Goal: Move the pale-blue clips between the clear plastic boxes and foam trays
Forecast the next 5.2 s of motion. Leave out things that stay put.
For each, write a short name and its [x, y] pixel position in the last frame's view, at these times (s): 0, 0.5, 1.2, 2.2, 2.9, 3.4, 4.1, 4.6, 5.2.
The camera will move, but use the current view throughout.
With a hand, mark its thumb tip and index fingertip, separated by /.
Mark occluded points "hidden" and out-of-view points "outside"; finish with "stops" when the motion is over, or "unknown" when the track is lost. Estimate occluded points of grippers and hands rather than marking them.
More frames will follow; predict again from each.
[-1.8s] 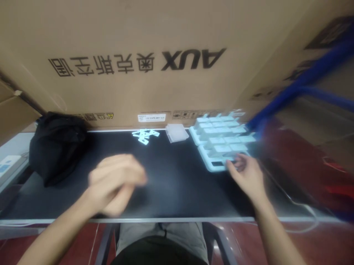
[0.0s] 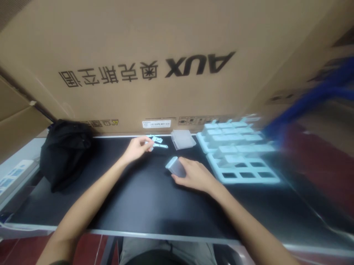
clear plastic box: [178, 169] [176, 173] [175, 176] [178, 168] [188, 156] [187, 152] [186, 151] [191, 151] [191, 151]
pale-blue stick clip: [157, 146] [148, 138] hidden hidden hidden hidden hidden hidden hidden
pale-blue cap: [171, 162] [169, 169] [168, 170] [150, 145] hidden hidden hidden hidden hidden
left hand: [154, 143]/[153, 146] [146, 137]/[145, 137] [173, 170]/[171, 171] [150, 140]/[149, 143] [166, 154]/[167, 153] [176, 153]/[178, 149] [175, 153]/[177, 149] [170, 150]/[169, 146] [167, 155]/[168, 153]
right hand: [175, 175]/[180, 170] [174, 180]/[179, 175] [173, 184]/[176, 176] [177, 175]/[176, 157] [194, 161]/[186, 153] [191, 159]/[186, 149] [191, 158]/[187, 145] [229, 162]/[246, 155] [222, 158]/[231, 157]

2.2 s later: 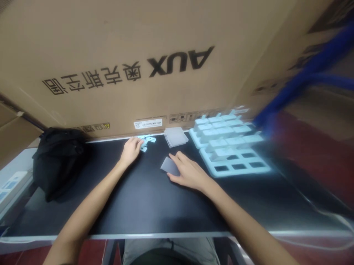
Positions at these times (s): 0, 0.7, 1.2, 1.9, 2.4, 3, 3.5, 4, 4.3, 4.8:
clear plastic box: [170, 166] [179, 153] [178, 150] [177, 149] [180, 149] stops
clear plastic box: hidden hidden hidden [219, 156] [219, 156] [222, 156] [176, 175] [173, 176] [172, 176] [172, 181]
pale-blue stick clip: hidden hidden hidden hidden hidden hidden [165, 164] [139, 139] [139, 140] hidden
pale-blue cap: hidden hidden hidden hidden [223, 150] [225, 148] [171, 168] [167, 170] stops
left hand: [142, 141]/[143, 144] [159, 153]/[160, 153] [168, 152]/[170, 147] [168, 152]/[170, 148] [163, 150]/[162, 146] [160, 154]/[161, 153] [165, 163]/[165, 161] [135, 139]/[135, 141] [135, 141]/[135, 141] [170, 174]/[165, 175]
right hand: [170, 174]/[168, 156] [186, 158]/[178, 151] [183, 156]/[178, 147] [183, 155]/[178, 143] [218, 157]/[234, 148] [212, 153]/[222, 152] [173, 179]/[177, 170] [169, 182]/[174, 174] [169, 183]/[174, 175] [169, 187]/[171, 177]

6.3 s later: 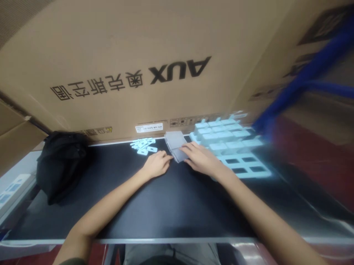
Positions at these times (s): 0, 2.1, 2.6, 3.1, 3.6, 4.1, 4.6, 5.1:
clear plastic box: [248, 148] [271, 149] [171, 175] [171, 178] [171, 180] [172, 183] stops
pale-blue stick clip: hidden [292, 130] [160, 166] [141, 138] [140, 144] hidden hidden hidden
pale-blue cap: [251, 143] [280, 138] [165, 169] [164, 172] [164, 174] [166, 174] [165, 171] [143, 153]
left hand: [169, 161]/[173, 158] [163, 159]/[166, 158] [160, 165]/[163, 166] [136, 139]/[136, 140] [139, 145]/[141, 145] [170, 177]/[169, 173] [166, 171]/[170, 168] [142, 152]/[143, 152]
right hand: [187, 158]/[179, 151] [255, 144]/[279, 143] [173, 182]/[173, 174] [172, 186]/[174, 178] [172, 188]/[174, 179] [172, 191]/[172, 179] [172, 187]/[173, 176] [173, 190]/[176, 181]

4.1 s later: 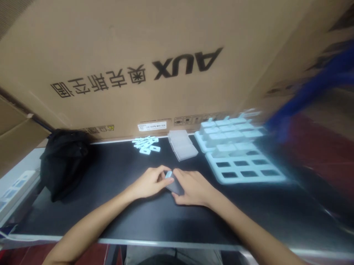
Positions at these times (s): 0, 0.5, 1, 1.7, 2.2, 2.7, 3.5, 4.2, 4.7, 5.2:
clear plastic box: [175, 185] [173, 182] [173, 184] [174, 184] [173, 182] [151, 172] [119, 143] stops
pale-blue cap: [169, 174] [168, 172] [145, 152] [152, 148] hidden hidden hidden hidden hidden hidden
left hand: [173, 179]/[173, 174] [169, 172]/[173, 169] [144, 151]/[146, 151] [152, 148]/[153, 147] [170, 193]/[171, 172] [143, 179]/[144, 169] [118, 145]/[118, 142] [155, 152]/[149, 140] stops
right hand: [175, 193]/[175, 181] [175, 189]/[176, 177] [176, 192]/[179, 183] [176, 193]/[179, 183] [175, 191]/[177, 181] [171, 190]/[170, 175] [172, 185]/[174, 182] stops

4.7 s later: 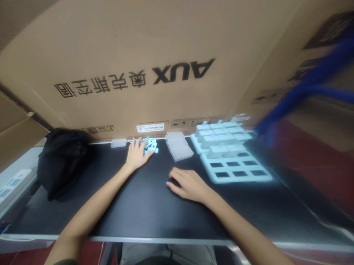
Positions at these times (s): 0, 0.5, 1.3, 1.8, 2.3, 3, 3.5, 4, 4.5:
clear plastic box: hidden [234, 153] [234, 153] [234, 153] [235, 154] [253, 154] [173, 174] [170, 179] [169, 182]
pale-blue stick clip: hidden hidden hidden hidden hidden [273, 140] [162, 162] [145, 139] [142, 139]
pale-blue cap: hidden hidden hidden [236, 147] [236, 147] [261, 145] [167, 167] [163, 175] [162, 178]
left hand: [153, 151]/[147, 141] [153, 150]/[146, 140] [136, 147]/[134, 142] [119, 147]/[120, 146] [122, 149]/[124, 146] [127, 152]/[129, 149] [162, 163]/[165, 160] [142, 138]/[141, 138] [140, 140]/[141, 137]
right hand: [169, 182]/[173, 182] [169, 183]/[173, 182] [207, 158]/[206, 156] [225, 155]/[236, 157] [223, 155]/[233, 157] [238, 149]/[250, 150] [172, 181]/[175, 171] [168, 189]/[172, 180] [168, 193]/[172, 183]

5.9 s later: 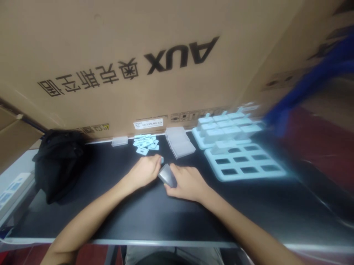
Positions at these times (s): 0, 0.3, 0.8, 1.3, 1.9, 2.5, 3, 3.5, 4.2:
clear plastic box: [168, 177] [167, 180] [168, 179] [168, 180] [131, 160] [118, 150] stops
pale-blue cap: [161, 160] [144, 139] [144, 139] hidden hidden hidden hidden hidden hidden
left hand: [160, 159]/[161, 163] [144, 137]/[144, 141] [145, 136]/[144, 138] [157, 164]/[158, 156] [125, 167]/[126, 156] [114, 157]/[114, 151] [116, 155]/[114, 149] stops
right hand: [167, 184]/[172, 175] [167, 187]/[172, 178] [168, 187]/[173, 177] [168, 189]/[172, 179] [163, 190]/[170, 183] [164, 187]/[171, 184] [164, 185]/[171, 184] [225, 154]/[232, 152] unknown

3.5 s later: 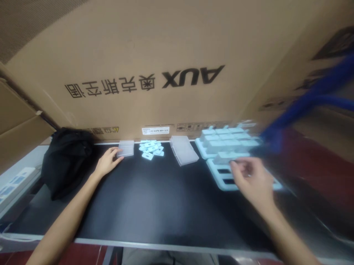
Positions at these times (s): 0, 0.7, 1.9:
clear plastic box: [224, 160] hidden [174, 192]
pale-blue cap: [226, 155] hidden [167, 186]
left hand: [122, 157]/[122, 151] [122, 157]/[121, 149] [160, 177]/[160, 175]

